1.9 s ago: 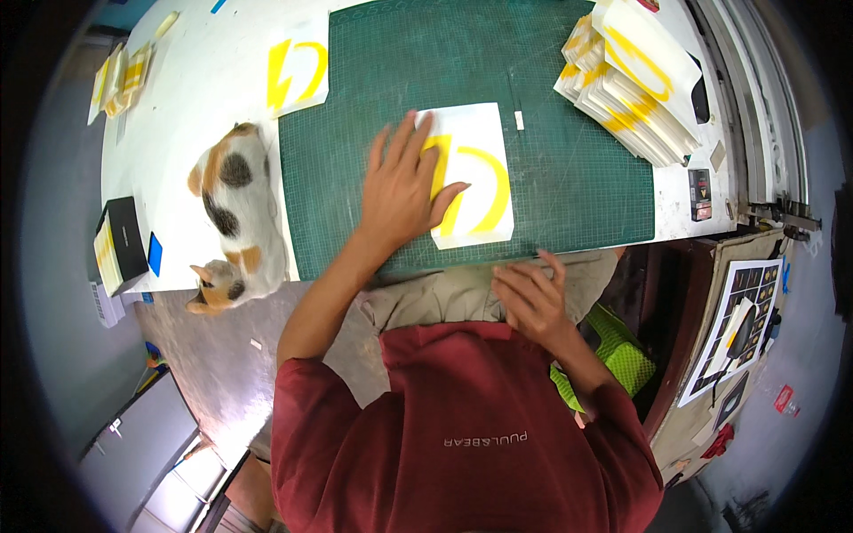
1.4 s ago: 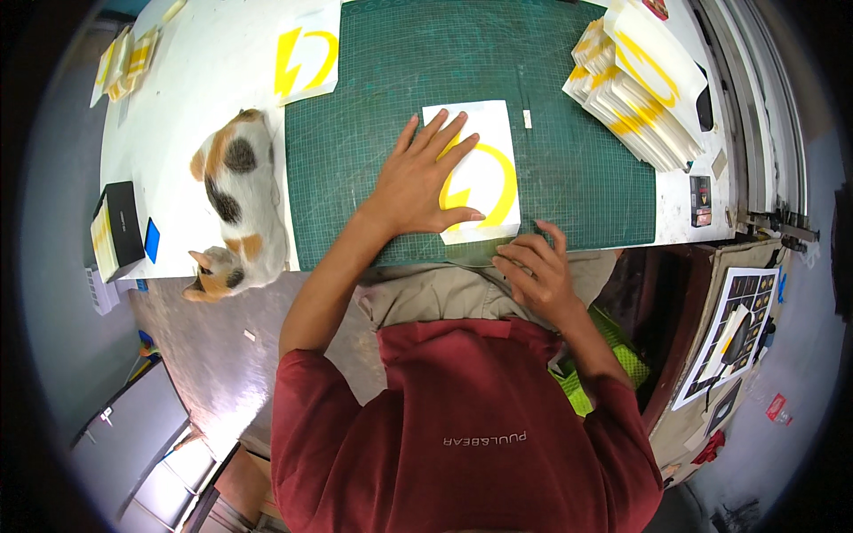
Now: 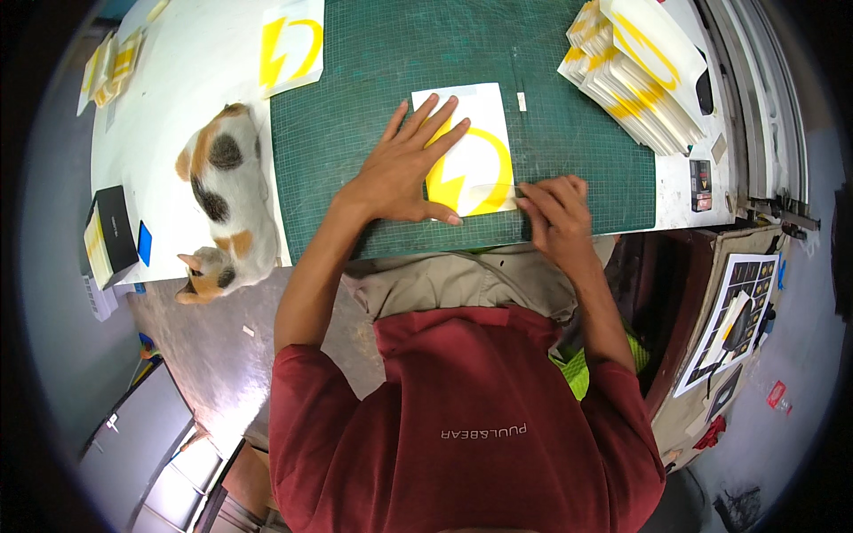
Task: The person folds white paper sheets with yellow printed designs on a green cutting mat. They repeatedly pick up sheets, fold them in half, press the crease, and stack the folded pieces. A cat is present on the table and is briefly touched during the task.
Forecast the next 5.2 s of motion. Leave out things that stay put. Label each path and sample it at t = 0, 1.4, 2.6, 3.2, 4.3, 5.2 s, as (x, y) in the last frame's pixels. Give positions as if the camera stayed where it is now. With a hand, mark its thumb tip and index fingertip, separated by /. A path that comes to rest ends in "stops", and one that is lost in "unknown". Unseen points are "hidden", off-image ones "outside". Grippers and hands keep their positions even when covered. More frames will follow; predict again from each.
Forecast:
white paper sheet with yellow logo: (465, 151) (470, 162) (655, 45) (663, 51) stops
white paper sheet with yellow logo: (291, 48) (291, 48) (291, 48) (429, 176) (447, 175) (442, 144)
clear plastic creasing tool: (513, 200) (568, 182) (568, 182) (568, 182) (568, 182) hidden
left hand: (459, 225)/(469, 121) (458, 265)/(456, 244) (446, 195)/(421, 154) (363, 171)/(391, 162) (370, 175)/(396, 185) (391, 132)/(388, 116)
right hand: (528, 202)/(525, 188) (494, 171)/(492, 159) (673, 115)/(674, 88) (507, 172)/(513, 147) (535, 181)/(495, 171) (509, 98)/(478, 117)

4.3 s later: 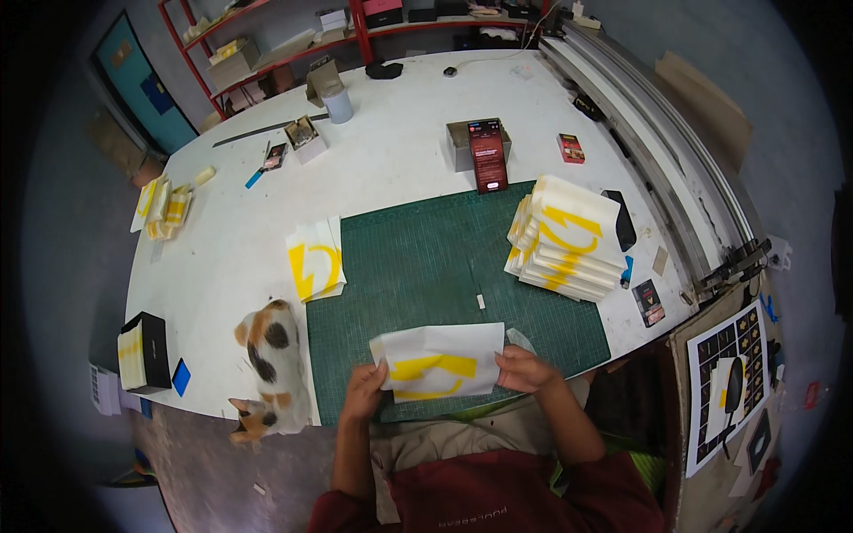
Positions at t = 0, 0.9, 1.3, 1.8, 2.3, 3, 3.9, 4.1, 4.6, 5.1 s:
white paper sheet with yellow logo: (439, 361) (434, 338) (437, 338) (437, 316) (441, 322) (437, 302) (432, 308) (432, 316) stops
left hand: (380, 363)/(399, 370) (393, 333)/(390, 321) (398, 331)/(413, 329) (406, 318)/(417, 312) (402, 305)/(419, 310) (402, 319)/(409, 306) (427, 366)/(415, 346) (453, 370)/(445, 343) (457, 376)/(447, 346) (458, 377)/(451, 346)
right hand: (497, 354)/(469, 353) (471, 298)/(454, 315) (466, 294)/(454, 313) (474, 291)/(460, 299) (470, 282)/(457, 294) (467, 321)/(464, 311) (469, 325)/(479, 323) (471, 328)/(480, 321) (485, 363)/(486, 341) (485, 365)/(485, 342)

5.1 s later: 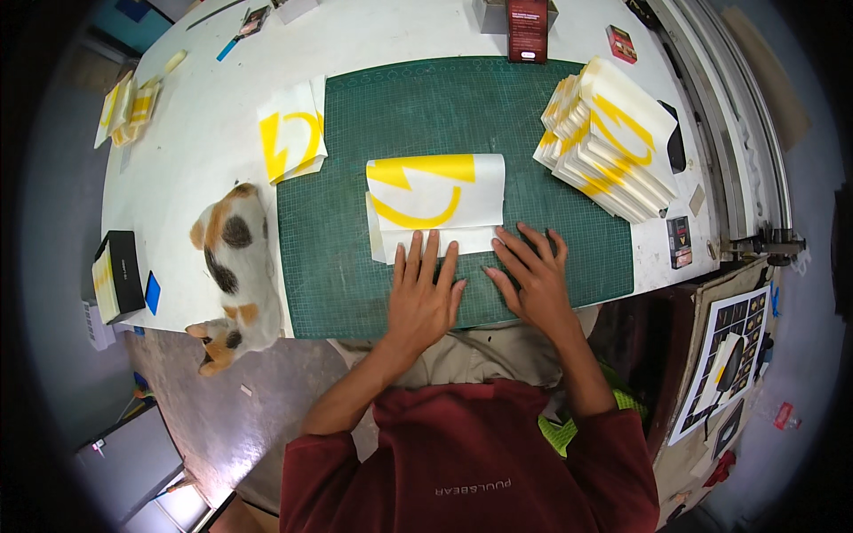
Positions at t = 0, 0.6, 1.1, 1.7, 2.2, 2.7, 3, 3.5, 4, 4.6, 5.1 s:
left hand: (460, 283)/(455, 244) (466, 285)/(463, 246) (468, 285)/(463, 247) (468, 284)/(464, 246) (469, 285)/(466, 243) (469, 287)/(456, 237) (436, 291)/(388, 239) (458, 298)/(427, 246) (467, 292)/(432, 244) (461, 277)/(464, 250) (433, 279)/(432, 218)
right hand: (493, 272)/(497, 245) (499, 272)/(506, 239) (485, 281)/(493, 250) (480, 279)/(488, 246) (482, 280)/(489, 245) (481, 279)/(489, 244) (478, 280)/(489, 243) (477, 281)/(484, 244) (494, 282)/(502, 249) (515, 155)/(498, 141) (477, 274)/(470, 204)

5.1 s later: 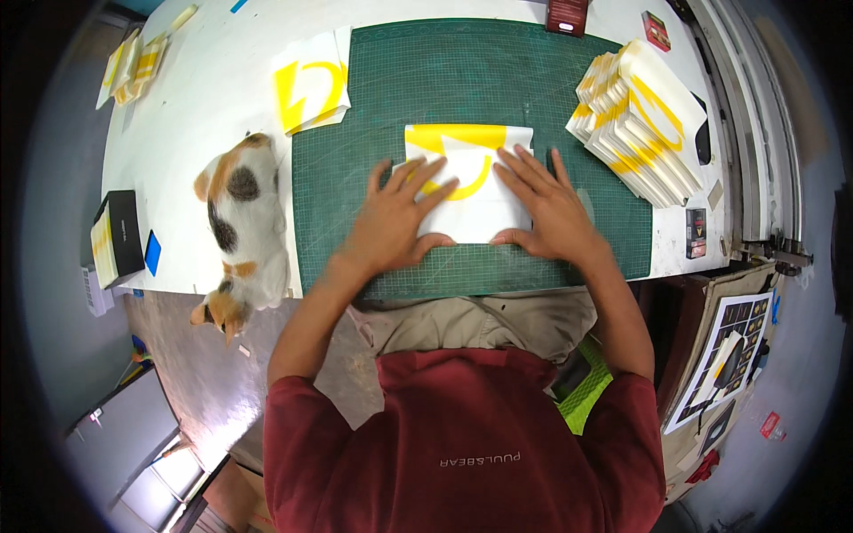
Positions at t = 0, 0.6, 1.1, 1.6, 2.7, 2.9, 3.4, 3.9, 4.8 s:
white paper sheet with yellow logo: (467, 183) (468, 182) (465, 192) (464, 200) stops
left hand: (452, 242)/(457, 179) (439, 248)/(434, 133) (446, 231)/(454, 191) (461, 263)/(452, 219) (473, 275)/(456, 226) (474, 275)/(456, 225) (468, 270)/(447, 220) (465, 265)/(440, 218) (466, 236)/(466, 203)
right hand: (498, 240)/(497, 168) (483, 189)/(498, 126) (496, 228)/(490, 188) (489, 256)/(490, 230) (489, 262)/(490, 231) (490, 262)/(491, 232) (493, 259)/(490, 232) (513, 251)/(518, 224) (473, 164)/(480, 162)

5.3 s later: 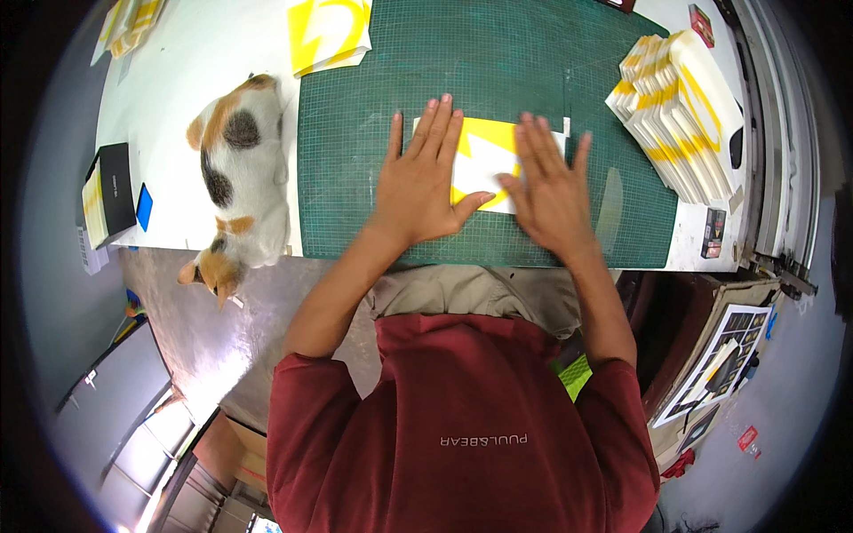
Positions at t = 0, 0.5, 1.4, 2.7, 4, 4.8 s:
white paper sheet with yellow logo: (488, 165) (490, 164) (491, 162) (507, 141) (485, 151) (479, 145)
clear plastic creasing tool: (609, 209) (616, 220) (498, 149) (524, 142) (534, 227) (533, 187)
left hand: (490, 195)/(451, 112) (489, 190)/(458, 108) (488, 189)/(460, 108) (479, 147)/(481, 107) (510, 186)/(527, 141) (515, 204)/(523, 144)
right hand: (498, 179)/(522, 131) (602, 231)/(623, 238) (513, 158)/(521, 141) (553, 148)/(535, 137) (554, 238)/(544, 227) (529, 199)/(515, 183)

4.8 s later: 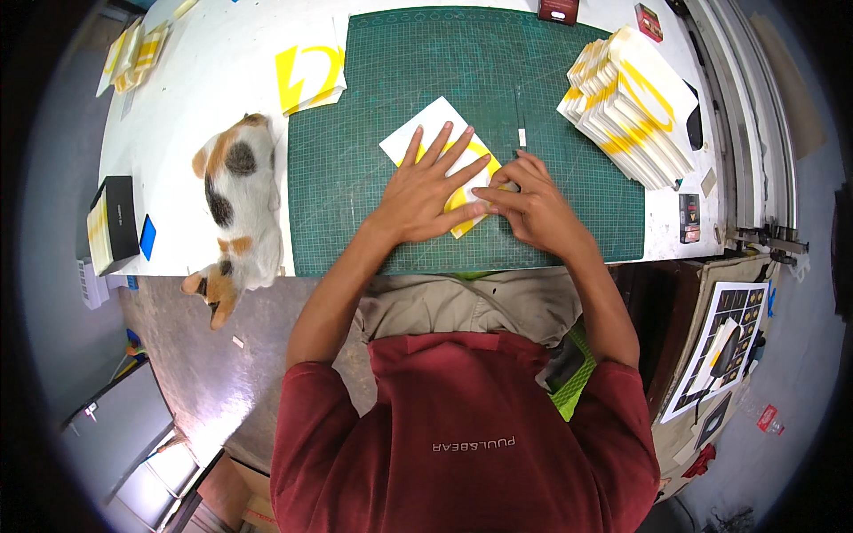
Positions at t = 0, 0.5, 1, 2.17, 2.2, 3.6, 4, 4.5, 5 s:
white paper sheet with yellow logo: (446, 165) (449, 167) (448, 167) (431, 175) (430, 175) (424, 179) stops
clear plastic creasing tool: (496, 195) (537, 176) (527, 221) (568, 206) (568, 206) (553, 208) (512, 216) (527, 201) (464, 259)
left hand: (484, 215)/(486, 160) (480, 231)/(487, 160) (470, 218)/(484, 160) (446, 248)/(448, 236) (448, 251)/(450, 238) (461, 224)/(484, 196) (449, 234)/(483, 200) unknown
right hand: (497, 208)/(481, 195) (549, 186)/(548, 165) (521, 244)/(526, 216) (482, 194)/(487, 180) (482, 193)/(488, 181) (550, 222)/(569, 213) (526, 231)/(536, 212) (521, 215)/(528, 200) (484, 262)/(487, 250)

